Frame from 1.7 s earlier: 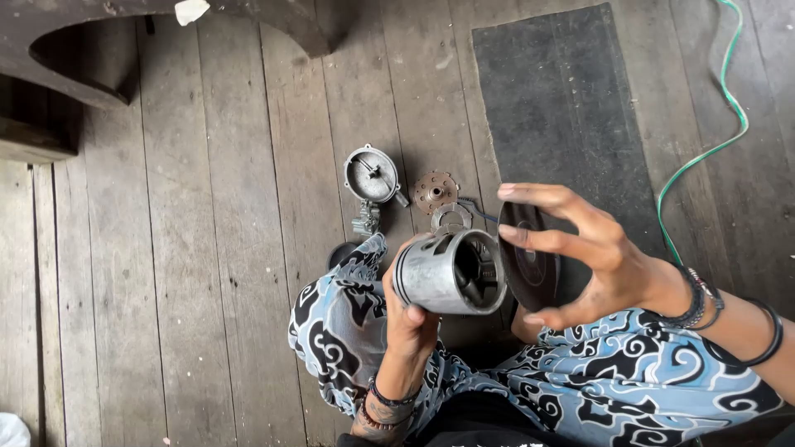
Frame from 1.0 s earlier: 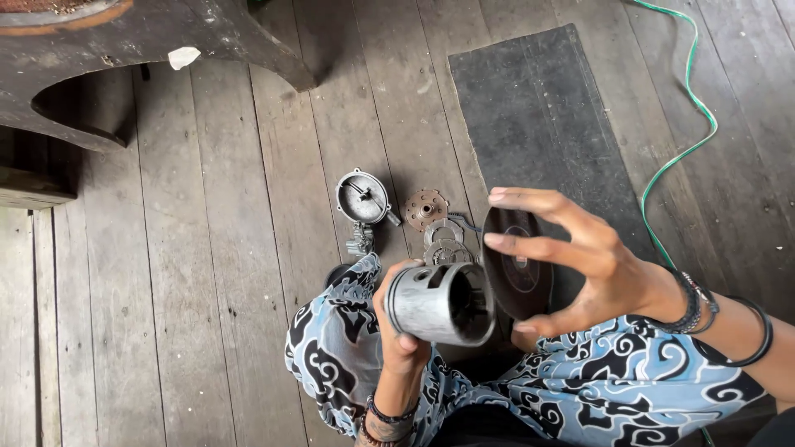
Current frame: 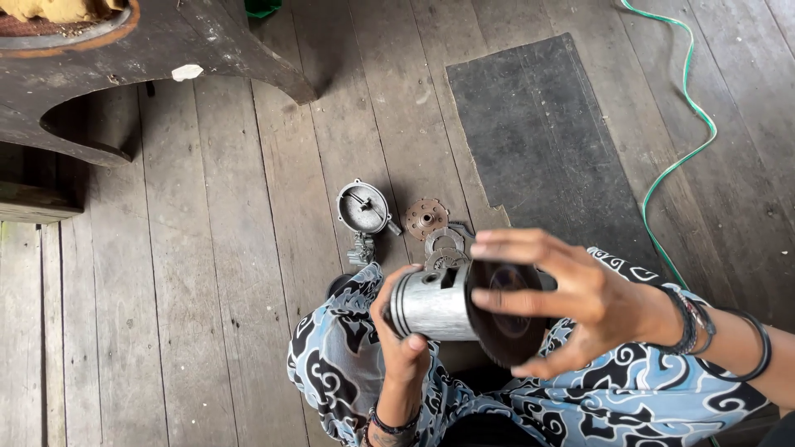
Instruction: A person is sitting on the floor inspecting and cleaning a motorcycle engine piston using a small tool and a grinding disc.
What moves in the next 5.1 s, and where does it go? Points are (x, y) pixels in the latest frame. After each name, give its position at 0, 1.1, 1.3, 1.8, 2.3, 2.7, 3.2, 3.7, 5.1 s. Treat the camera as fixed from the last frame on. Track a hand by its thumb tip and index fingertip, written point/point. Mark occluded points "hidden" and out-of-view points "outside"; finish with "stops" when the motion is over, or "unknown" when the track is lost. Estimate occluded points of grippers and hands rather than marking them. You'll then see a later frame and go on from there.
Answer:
silver metal engine piston: (437, 304) (445, 320) (437, 321) (439, 320) (446, 319) (436, 320) (445, 320) (437, 321) (446, 320)
dark grinding disc with blue label: (507, 308) (502, 303) (495, 321) (497, 326) (497, 294) (493, 324) (497, 300) (494, 336) (503, 295)
left hand: (425, 339)/(420, 266) (450, 348)/(443, 281) (437, 340)/(437, 285) (443, 339)/(439, 284) (445, 336)/(439, 284) (440, 337)/(437, 284) (441, 341)/(440, 286) (438, 342)/(437, 287) (444, 337)/(441, 284)
right hand: (512, 368)/(479, 301) (501, 357)/(465, 299) (499, 370)/(462, 319) (504, 379)/(462, 326) (502, 342)/(465, 292) (500, 380)/(460, 323) (503, 355)/(466, 298) (506, 387)/(464, 344) (510, 347)/(470, 293)

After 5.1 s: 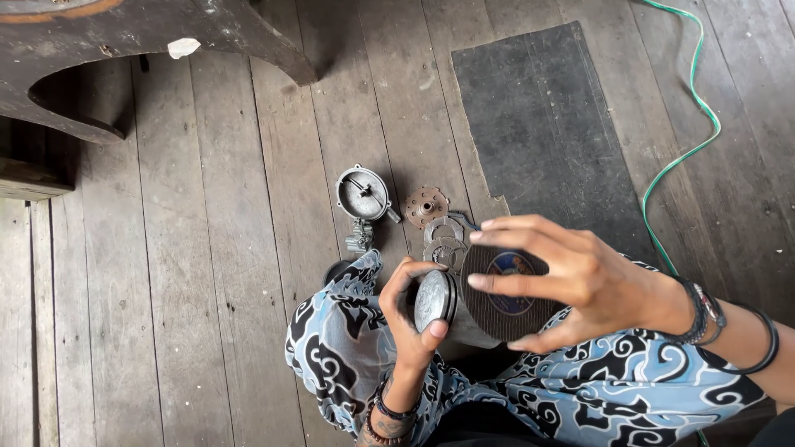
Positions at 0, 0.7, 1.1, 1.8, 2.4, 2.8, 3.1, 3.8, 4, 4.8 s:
silver metal engine piston: (450, 309) (447, 310) (443, 312) (448, 313) (444, 313) (450, 316) (450, 316) (442, 311) (442, 310) (426, 258)
dark grinding disc with blue label: (509, 286) (505, 310) (500, 338) (505, 303) (504, 322) (514, 291) (515, 289) (514, 302) (512, 314) (515, 284)
left hand: (449, 326)/(445, 273) (444, 331)/(447, 275) (442, 333)/(446, 276) (445, 331)/(445, 275) (441, 335)/(444, 277) (444, 336)/(445, 280) (441, 338)/(445, 280) (425, 330)/(437, 273) (420, 329)/(435, 271) (416, 298)/(421, 249)
right hand: (513, 338)/(476, 283) (508, 362)/(471, 306) (512, 381)/(472, 335) (509, 354)/(474, 304) (511, 378)/(473, 327) (522, 341)/(482, 289) (517, 351)/(479, 298) (514, 351)/(481, 301) (521, 366)/(481, 317) (509, 331)/(492, 278)

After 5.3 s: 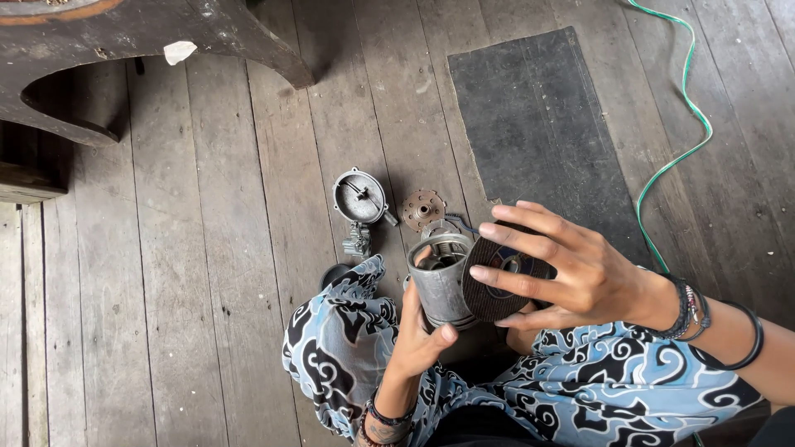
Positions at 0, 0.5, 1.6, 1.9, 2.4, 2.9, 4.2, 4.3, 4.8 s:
silver metal engine piston: (443, 282) (439, 279) (442, 263) (441, 261) (442, 264) (438, 265) (427, 287) (427, 291) (435, 293)
dark grinding disc with blue label: (507, 271) (493, 288) (480, 306) (472, 313) (457, 317) (475, 316) (489, 281) (486, 289) (502, 309)
left hand: (457, 329)/(431, 253) (452, 301)/(431, 246) (426, 288)/(428, 245) (414, 285)/(428, 239) (412, 284)/(429, 250) (424, 294)/(432, 266) (404, 295)/(417, 258) stops
right hand: (499, 315)/(480, 275) (496, 346)/(463, 298) (504, 351)/(471, 245) (498, 369)/(464, 258) (496, 402)/(472, 285) (483, 375)/(466, 299) (483, 325)/(454, 274) (484, 333)/(455, 279) (497, 353)/(483, 281)

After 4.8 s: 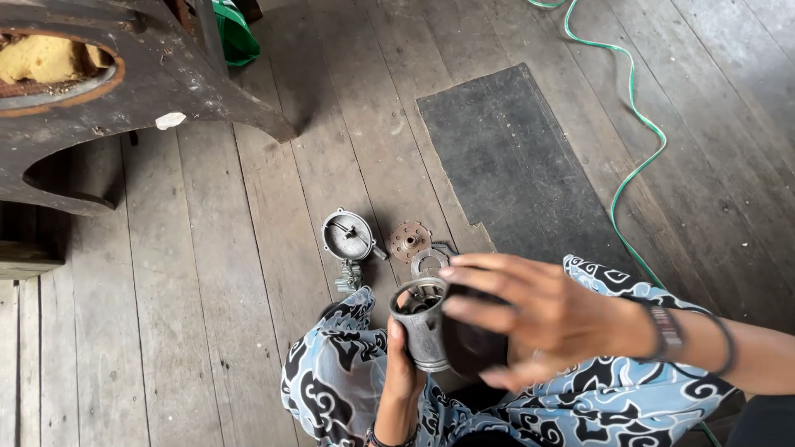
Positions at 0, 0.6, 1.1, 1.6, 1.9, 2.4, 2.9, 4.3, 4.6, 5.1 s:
silver metal engine piston: (424, 324) (409, 330) (412, 314) (413, 324) (407, 328) (405, 335) (408, 332) (423, 322) (420, 299) (424, 299)
dark grinding disc with blue label: (476, 329) (494, 364) (485, 304) (481, 322) (476, 321) (477, 342) (474, 319) (487, 304) (483, 287) (467, 307)
left hand: (394, 326)/(413, 292) (375, 320)/(416, 280) (402, 333)/(394, 283) (417, 345)/(408, 293) (414, 352)/(399, 301) (393, 347)/(404, 302) (404, 350)/(398, 299) (399, 327)/(423, 296) (394, 320)/(403, 283) (427, 324)/(413, 261)
right hand: (479, 372)/(453, 304) (513, 413)/(458, 338) (489, 346)/(456, 290) (483, 370)/(446, 316) (474, 370)/(438, 311) (482, 387)/(442, 334) (473, 366)/(441, 305) (485, 349)/(453, 283) (486, 338)/(457, 265) (472, 346)/(444, 301)

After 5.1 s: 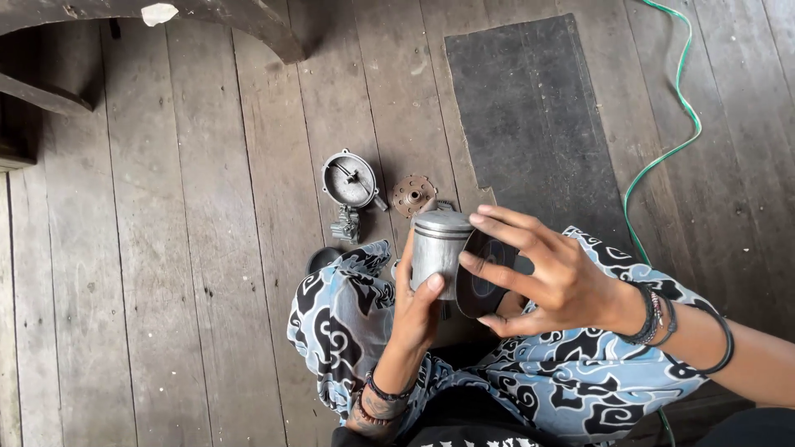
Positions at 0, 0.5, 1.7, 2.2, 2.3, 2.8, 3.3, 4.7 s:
silver metal engine piston: (440, 255) (427, 266) (426, 261) (410, 271) (409, 269) (466, 265) (507, 294) (525, 274)
dark grinding disc with blue label: (486, 269) (479, 297) (496, 279) (486, 284) (475, 317) (568, 266) (584, 287) (628, 295)
left hand: (443, 282)/(430, 213) (452, 309)/(406, 217) (427, 293)/(385, 230) (419, 297)/(377, 234) (426, 293)/(381, 228) (470, 299)/(422, 224) (519, 322)/(462, 220) (563, 307)/(538, 247)
right hand: (483, 309)/(464, 260) (470, 340)/(454, 289) (477, 318)/(473, 257) (470, 332)/(460, 266) (469, 356)/(445, 313) (576, 331)/(553, 243) (600, 346)/(559, 269) (611, 352)/(582, 288)

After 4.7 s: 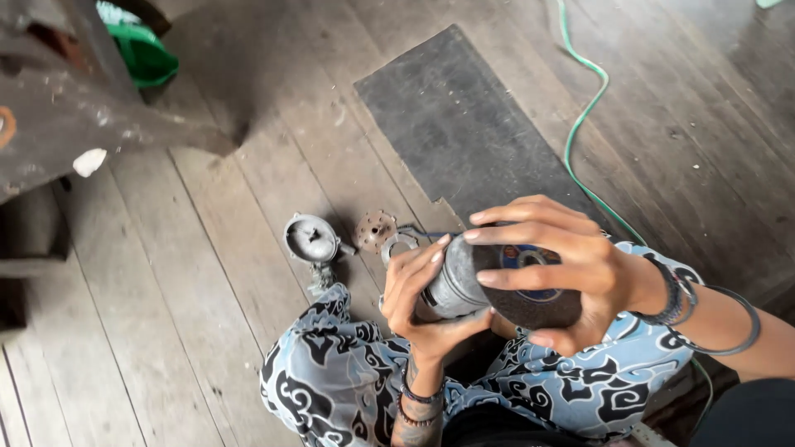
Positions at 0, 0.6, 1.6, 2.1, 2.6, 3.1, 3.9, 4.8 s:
silver metal engine piston: (448, 283) (450, 287) (454, 291) (449, 282) (466, 302) (449, 288) (396, 296) (366, 334)
dark grinding disc with blue label: (525, 276) (510, 273) (519, 275) (520, 280) (526, 272) (532, 271) (473, 283) (420, 312)
left hand: (495, 300)/(447, 256) (492, 300)/(451, 268) (496, 307)/(448, 274) (491, 298)/(441, 263) (506, 316)/(465, 276) (481, 308)/(431, 263) (388, 312)/(373, 263) (323, 328)/(361, 268)
right hand: (529, 332)/(486, 283) (515, 332)/(470, 281) (522, 326)/(477, 278) (523, 332)/(480, 284) (528, 323)/(484, 275) (533, 324)/(490, 272) (476, 336)/(435, 289) (430, 365)/(382, 324)

